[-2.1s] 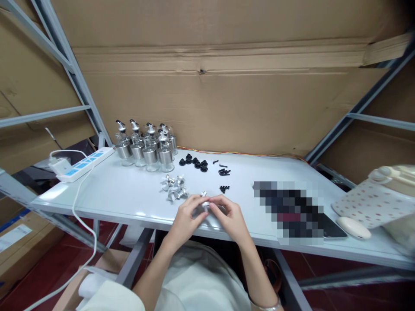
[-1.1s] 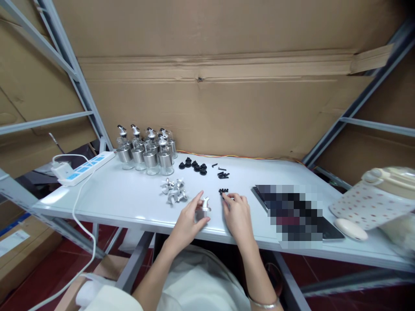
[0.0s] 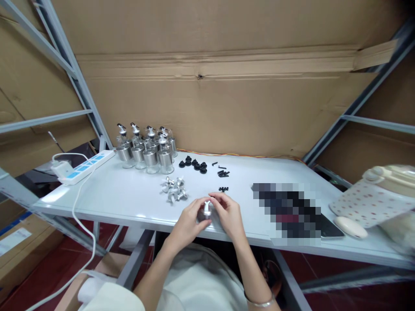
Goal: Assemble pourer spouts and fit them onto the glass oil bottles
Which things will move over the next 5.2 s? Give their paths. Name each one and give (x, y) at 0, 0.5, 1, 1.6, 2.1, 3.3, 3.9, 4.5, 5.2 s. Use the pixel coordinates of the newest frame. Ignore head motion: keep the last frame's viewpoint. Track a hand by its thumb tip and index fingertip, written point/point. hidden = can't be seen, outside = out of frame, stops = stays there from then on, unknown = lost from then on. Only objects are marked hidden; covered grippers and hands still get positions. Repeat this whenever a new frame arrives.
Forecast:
silver pourer spout: (207, 208) (208, 207) (208, 207) (208, 205) (210, 206) (208, 198) (209, 201) (208, 202) (212, 201)
left hand: (209, 221)/(212, 201) (210, 220)/(211, 199) (211, 221)/(212, 199) (211, 217)/(209, 204) (212, 218)/(212, 206) (207, 210)/(206, 198) (207, 213)/(208, 200) (208, 214)/(206, 202) (212, 216)/(213, 205)
right hand: (211, 197)/(209, 197) (212, 198)/(212, 199) (214, 199)/(212, 199) (211, 200)/(215, 197) (213, 200)/(217, 202) (223, 195)/(222, 197) (231, 195)/(225, 189) (228, 194)/(223, 192) (211, 205)/(213, 205)

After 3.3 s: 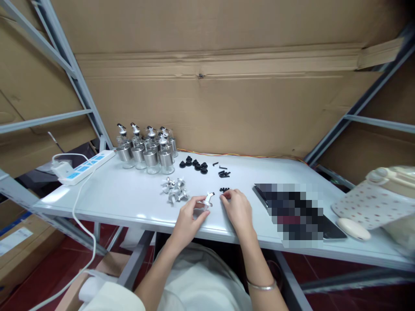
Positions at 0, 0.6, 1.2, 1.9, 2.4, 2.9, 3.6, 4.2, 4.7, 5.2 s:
silver pourer spout: (208, 200) (210, 203) (209, 204) (213, 202) (225, 201) (225, 202) (228, 202) (221, 201) stops
black ribbed stopper: (204, 171) (204, 171) (204, 171) (204, 171) (204, 171) (206, 171) (215, 201) stops
left hand: (207, 211)/(207, 199) (207, 214)/(208, 202) (209, 215)/(207, 204) (212, 217)/(214, 206) (198, 167)/(206, 168) (207, 171)/(210, 172) (212, 196)/(213, 203) (216, 205)/(213, 200) (214, 204)/(211, 203) (213, 207)/(213, 201)
right hand: (224, 196)/(222, 198) (232, 196)/(226, 190) (229, 196)/(224, 193) (211, 206)/(213, 207) (217, 201)/(219, 193) (225, 196)/(224, 201) (233, 194)/(231, 201) (227, 194)/(221, 197) (223, 196)/(218, 197) (222, 197)/(217, 198)

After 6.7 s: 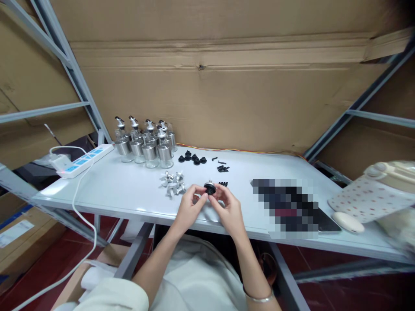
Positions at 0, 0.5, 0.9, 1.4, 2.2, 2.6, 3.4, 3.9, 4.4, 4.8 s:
silver pourer spout: (210, 184) (210, 189) stops
left hand: (206, 193)/(206, 192) (209, 196)/(210, 187) (209, 197)/(209, 186) (210, 199)/(211, 189) (208, 200)/(211, 192) (209, 202)/(211, 193) (208, 193)/(211, 188) (209, 196)/(211, 192) (210, 197)/(212, 188) (206, 194)/(212, 188)
right hand: (210, 196)/(212, 186) (211, 198)/(211, 189) (212, 198)/(211, 189) (213, 200)/(211, 193) (213, 201)/(211, 196) (213, 203)/(212, 200) (212, 196)/(210, 193) (212, 198)/(207, 194) (217, 193)/(212, 191) (212, 197)/(210, 191)

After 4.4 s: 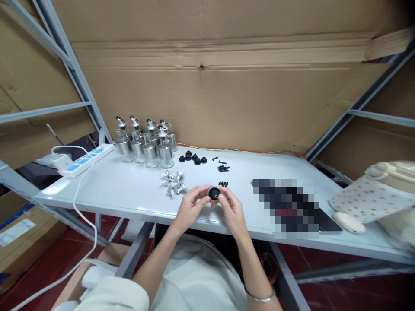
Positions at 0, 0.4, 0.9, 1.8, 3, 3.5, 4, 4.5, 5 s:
silver pourer spout: (214, 190) (211, 190) (212, 187) (211, 191) (211, 192) (208, 189) (206, 192) (205, 192) (211, 174)
black ribbed stopper: (214, 194) (211, 195) (212, 195) (211, 195) (212, 199) (207, 195) (202, 197) (201, 195) (207, 177)
black spout lever: hidden hidden hidden hidden hidden (220, 157) (214, 190) (214, 187) (217, 164)
left hand: (211, 196)/(213, 187) (207, 194)/(212, 188) (207, 193)/(211, 188) (214, 202)/(213, 189) (212, 204)/(216, 192) (208, 198)/(212, 189) (206, 196)/(210, 193) (206, 196)/(206, 194) (214, 179)/(211, 173)
right hand: (218, 193)/(213, 190) (213, 197)/(211, 191) (210, 198)/(212, 191) (213, 195)/(211, 192) (217, 158)/(218, 156) (219, 158)/(218, 160) (217, 191)/(212, 191) (215, 188)/(211, 187) (220, 164)/(216, 164)

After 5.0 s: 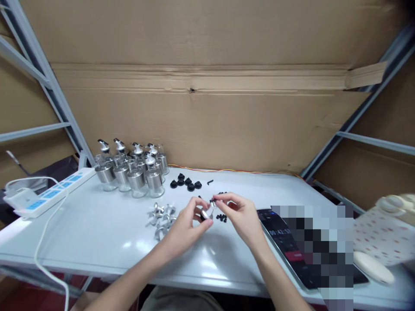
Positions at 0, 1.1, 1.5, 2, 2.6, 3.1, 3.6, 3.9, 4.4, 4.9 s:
silver pourer spout: (207, 213) (203, 201) (202, 200) (202, 199) (207, 205) (205, 206) (203, 200) (205, 201) (206, 202) (203, 199)
black ribbed stopper: (202, 217) (198, 204) (197, 203) (198, 203) (201, 208) (201, 209) (200, 204) (200, 205) (201, 206) (200, 203)
black spout lever: (213, 200) (207, 191) (207, 194) (210, 188) (209, 193) (208, 192) (208, 190) (209, 191) (208, 191) (206, 189)
left hand: (211, 220)/(207, 210) (205, 207)/(206, 200) (204, 206)/(205, 196) (206, 204)/(202, 199) (208, 210)/(206, 203) (208, 211)/(207, 201) (208, 206)/(207, 189) (209, 208)/(208, 191) (209, 209)/(208, 192) (208, 207)/(204, 188)
right hand: (217, 200)/(213, 199) (206, 194)/(201, 187) (206, 198)/(199, 191) (208, 191)/(204, 187) (210, 191)/(208, 194) (210, 190)/(208, 192) (208, 195)/(202, 189) (208, 197)/(205, 191) (207, 197)/(206, 192) (204, 195)/(206, 190)

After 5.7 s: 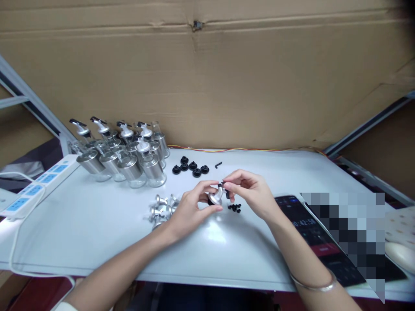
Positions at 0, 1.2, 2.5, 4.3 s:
silver pourer spout: (216, 196) (215, 195) (211, 189) (258, 163)
black ribbed stopper: (210, 200) (209, 199) (208, 196) (249, 173)
black spout lever: (222, 184) (223, 186) (214, 178) (262, 155)
glass oil bottle with steel sleeve: (132, 169) (132, 169) (132, 169) (132, 182)
left hand: (222, 208)/(220, 185) (221, 204)/(219, 179) (217, 197)/(210, 173) (45, 160)/(66, 144)
right hand: (223, 185)/(225, 184) (226, 187)/(218, 183) (214, 197)/(215, 182) (258, 169)/(253, 168)

